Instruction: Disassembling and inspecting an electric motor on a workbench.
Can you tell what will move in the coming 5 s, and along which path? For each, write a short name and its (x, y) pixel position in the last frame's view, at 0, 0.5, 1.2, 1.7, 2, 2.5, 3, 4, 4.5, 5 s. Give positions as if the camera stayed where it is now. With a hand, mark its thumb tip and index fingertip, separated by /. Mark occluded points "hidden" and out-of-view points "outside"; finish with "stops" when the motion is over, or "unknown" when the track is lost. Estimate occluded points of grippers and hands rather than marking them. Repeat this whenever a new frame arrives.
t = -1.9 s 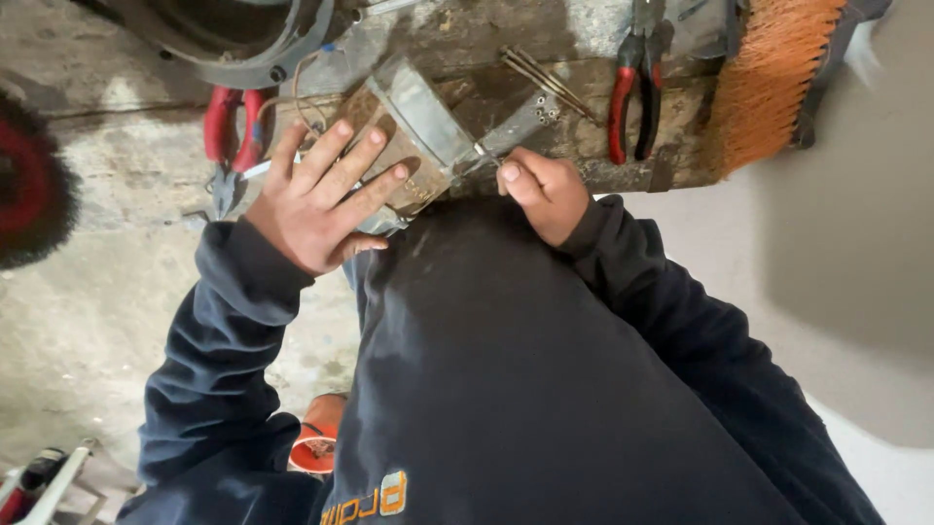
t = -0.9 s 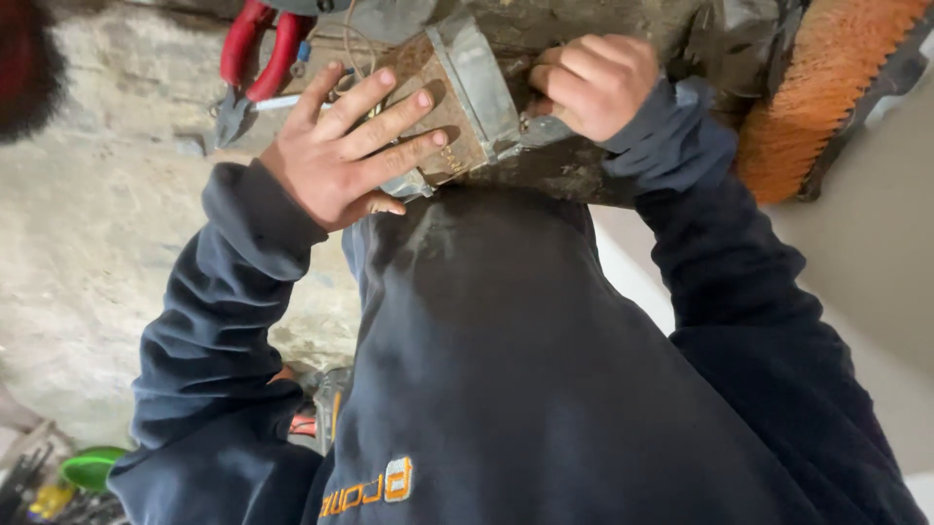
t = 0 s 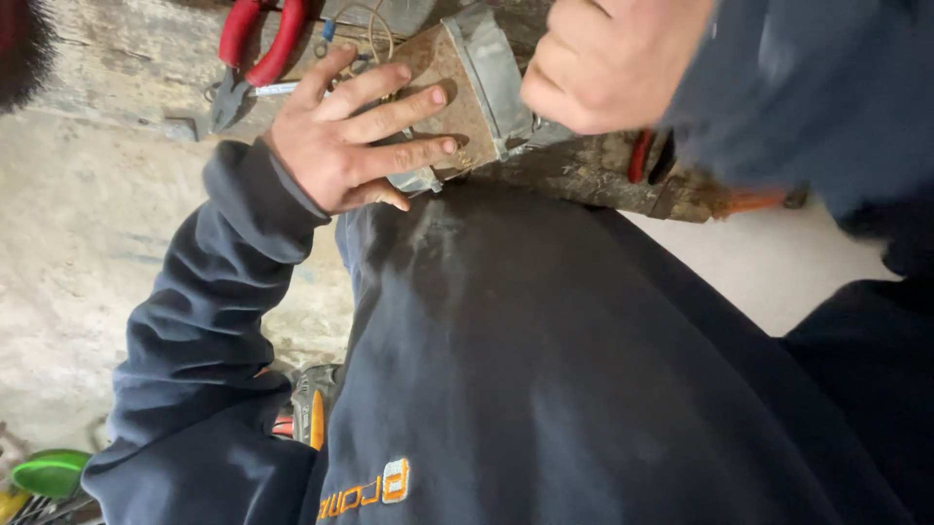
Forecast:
small silver wrench: (553, 120) (560, 139) (542, 110) (535, 100) (541, 110) (549, 125) (547, 126) (542, 129) (537, 135) (532, 93)
right hand: (579, 99)/(592, 95) (575, 160)/(567, 130) (545, 111)/(552, 100) (544, 92)/(547, 45) (561, 121)/(570, 98) (566, 151)/(568, 134) (579, 120)/(594, 102) (563, 142)/(562, 144) (547, 151)/(557, 188) (544, 93)/(558, 72)

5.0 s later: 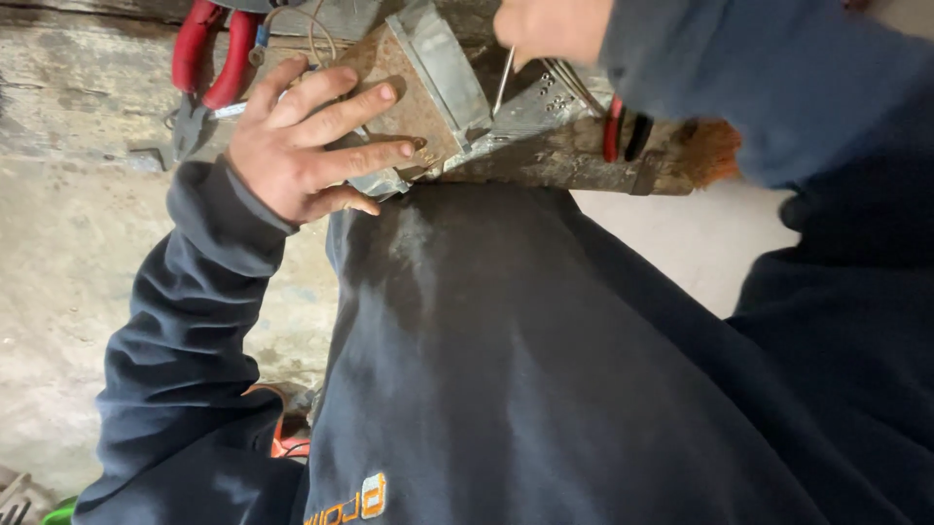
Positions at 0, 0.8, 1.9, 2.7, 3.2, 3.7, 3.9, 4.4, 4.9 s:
small silver wrench: (505, 76) (494, 56) (518, 104) (539, 105) (541, 90) (539, 111) (541, 94) (536, 108) (539, 98)
right hand: (517, 74)/(529, 50) (503, 21)/(516, 6) (483, 110)/(494, 95) (503, 109)/(507, 96) (499, 103)/(503, 102) (504, 111)/(505, 97) (506, 109)/(505, 98) (496, 112)/(500, 103) (499, 112)/(502, 108)

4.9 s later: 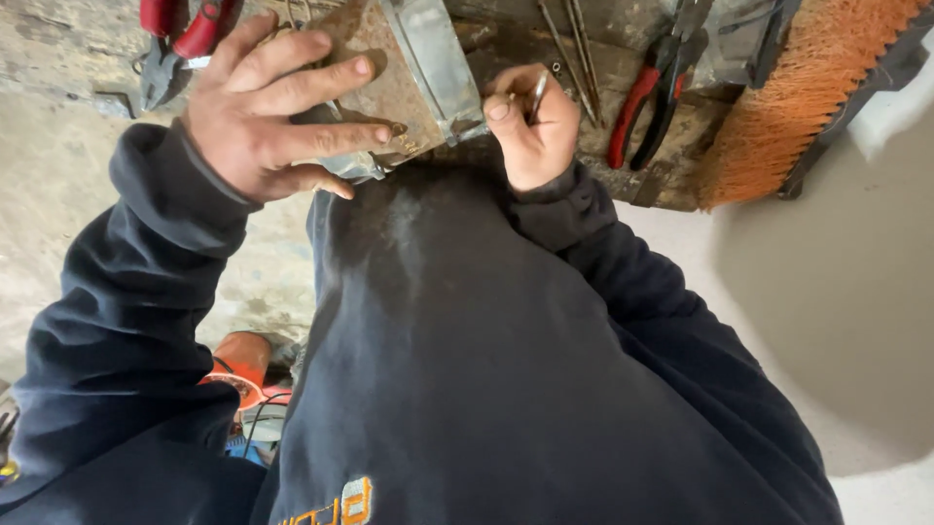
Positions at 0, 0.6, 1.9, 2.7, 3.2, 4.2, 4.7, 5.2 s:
small silver wrench: (536, 99) (530, 115) (490, 103) (488, 105) (483, 111) (511, 93) (477, 72) (499, 137)
right hand: (491, 105)/(496, 101) (491, 112)/(497, 98) (492, 116)/(497, 64) (489, 115)/(495, 73) (487, 118)/(492, 71) (532, 92)/(519, 64) (495, 7)/outside (527, 185)/(517, 134)

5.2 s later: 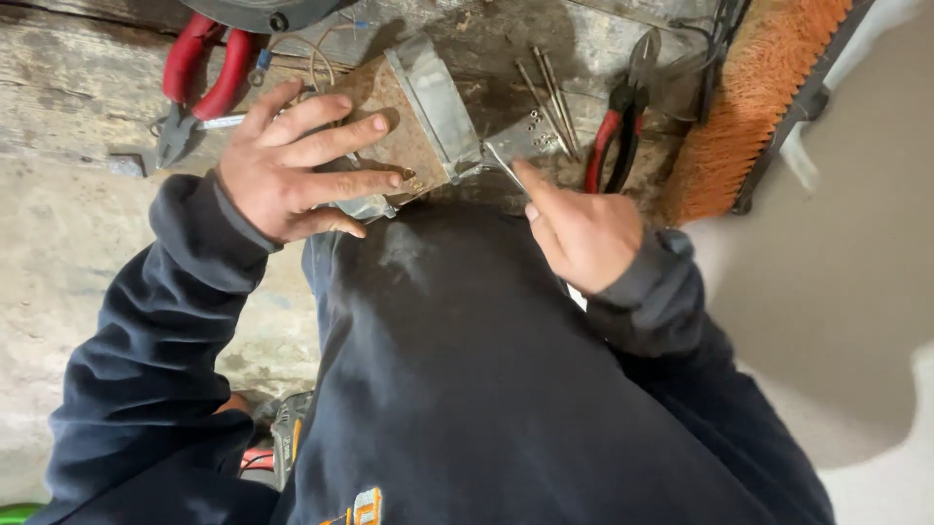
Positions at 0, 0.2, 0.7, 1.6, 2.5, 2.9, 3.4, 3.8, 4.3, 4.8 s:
small silver wrench: (508, 169) (506, 142) (506, 136) (495, 122) (496, 106) (531, 55) (562, 9) (578, 23) stops
right hand: (530, 210)/(518, 167) (525, 151)/(523, 140) (528, 83)/(526, 71) (499, 66)/(495, 50) (511, 57)/(535, 50) (539, 78)/(555, 75) (533, 70)/(570, 78) (474, 136)/(488, 141) (481, 134)/(493, 133) (484, 129)/(494, 137)

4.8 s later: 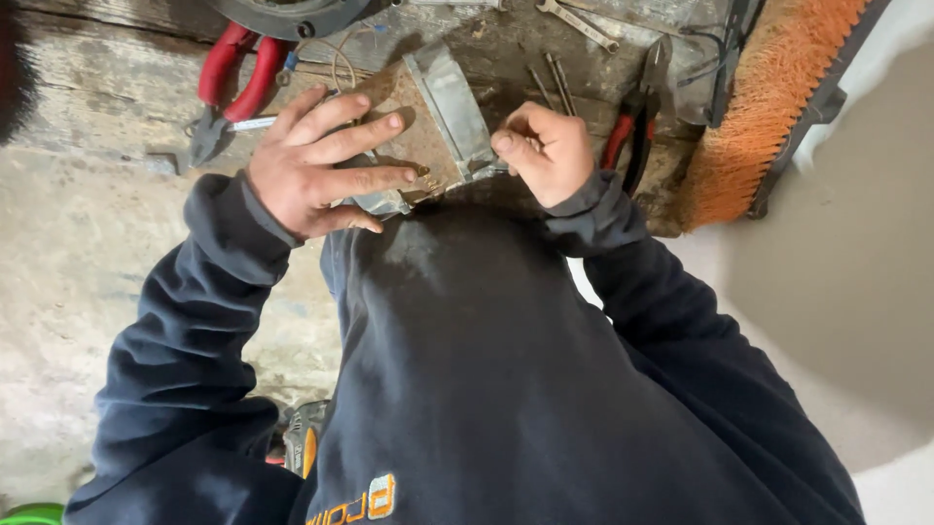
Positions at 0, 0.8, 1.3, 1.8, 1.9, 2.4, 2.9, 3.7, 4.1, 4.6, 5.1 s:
rusty electric motor with grey end caps: (412, 131) (415, 128) (417, 129) (427, 134) (428, 136) (431, 131) (439, 140) (477, 132) (420, 122) stops
long thin through-bolt: hidden hidden hidden hidden hidden hidden (406, 212) (300, 245) (387, 248) (383, 245) (395, 250)
left hand: (372, 232)/(411, 177) (374, 218)/(356, 213) (388, 209)/(363, 222) (396, 214)/(394, 209) (397, 214)/(392, 214) (385, 210)/(387, 232) (381, 215)/(394, 241) (233, 261)/(255, 267) (311, 268)/(313, 264) (310, 261)/(310, 260) (318, 263)/(319, 261)
right hand: (502, 137)/(510, 144) (513, 169)/(506, 130) (507, 165)/(505, 134) (507, 167)/(506, 130) (511, 168)/(510, 132) (500, 155)/(486, 131) (443, 147)/(415, 121) (469, 156)/(460, 139) (471, 230)/(475, 199) (463, 238)/(462, 213) (470, 243)/(473, 224)

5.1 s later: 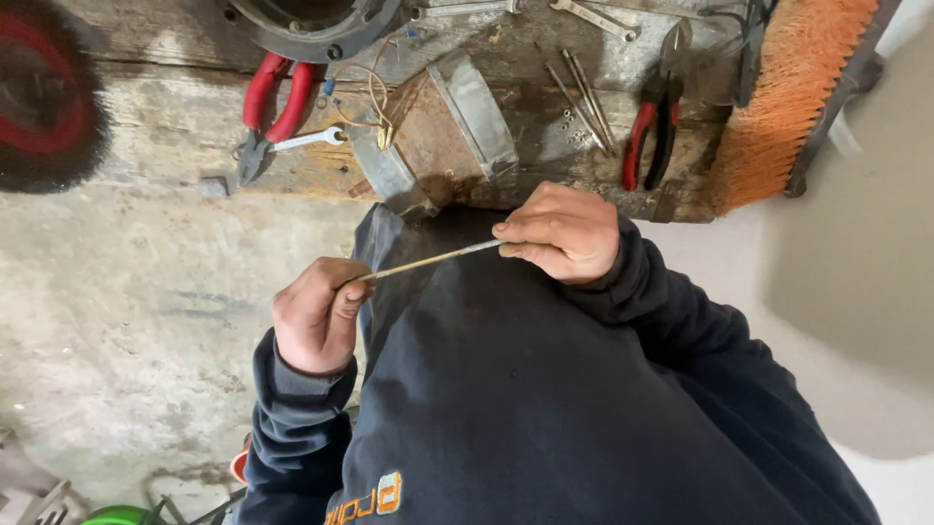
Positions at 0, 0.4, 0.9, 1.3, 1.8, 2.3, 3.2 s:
rusty electric motor with grey end caps: (435, 137) (435, 137) (435, 137) (435, 137) (435, 137) (435, 137) (305, 153)
long thin through-bolt: (429, 261) (441, 268) (444, 264) (442, 247) (622, 110) hidden hidden
left hand: (360, 277)/(361, 275) (375, 283)/(368, 276) (371, 274)/(366, 268) (371, 252)/(364, 243) (347, 226)/(322, 179) (317, 220)/(277, 186) (336, 176)/(281, 91)
right hand: (501, 250)/(503, 231) (512, 249)/(521, 247) (512, 238)/(514, 241) (487, 268)/(496, 237) (650, 148)/(626, 168) (565, 111)/(584, 99) (464, 121)/(449, 78)

